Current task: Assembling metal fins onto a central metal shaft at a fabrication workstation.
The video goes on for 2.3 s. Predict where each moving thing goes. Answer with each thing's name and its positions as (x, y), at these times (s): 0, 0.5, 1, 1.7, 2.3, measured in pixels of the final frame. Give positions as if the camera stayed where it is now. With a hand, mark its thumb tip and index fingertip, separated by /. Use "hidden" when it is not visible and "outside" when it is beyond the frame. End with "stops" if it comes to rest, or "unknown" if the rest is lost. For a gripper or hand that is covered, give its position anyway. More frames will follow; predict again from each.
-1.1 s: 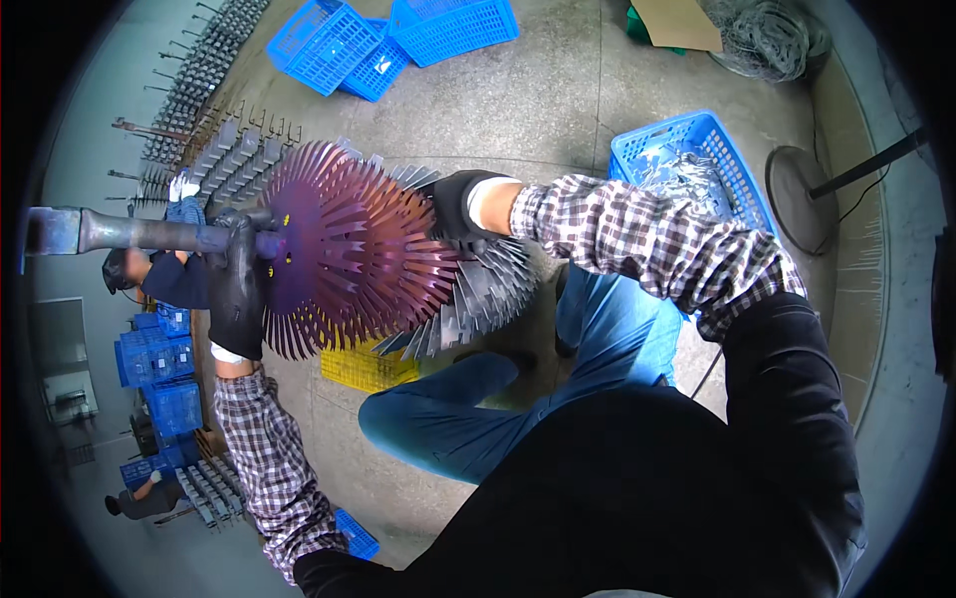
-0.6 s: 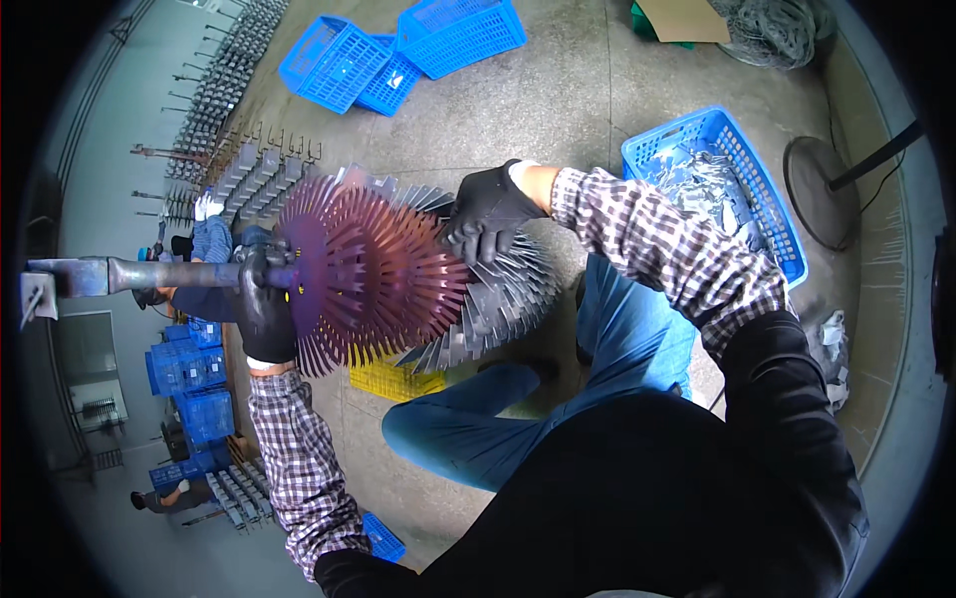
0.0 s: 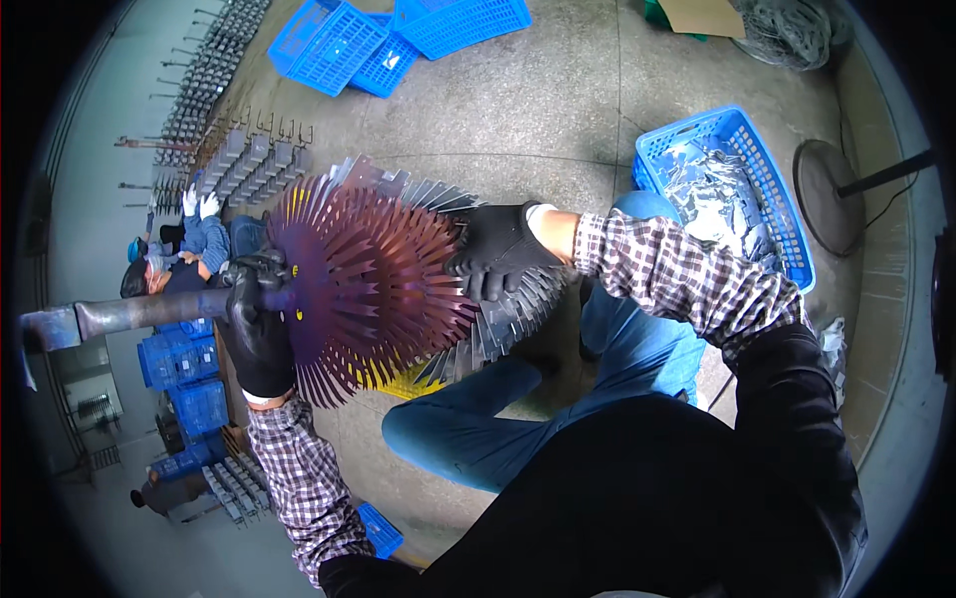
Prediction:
purple finned metal rack with central shaft: (363, 289) (364, 284) (364, 282) (369, 295) (382, 260)
left hand: (279, 286)/(284, 277) (275, 283)/(271, 254) (276, 277)/(281, 250) (272, 233)/(291, 247) (272, 201)/(284, 237)
right hand: (461, 272)/(470, 290) (471, 249)/(476, 270) (479, 218)/(485, 231) (381, 192)/(368, 181) (303, 138)/(303, 138)

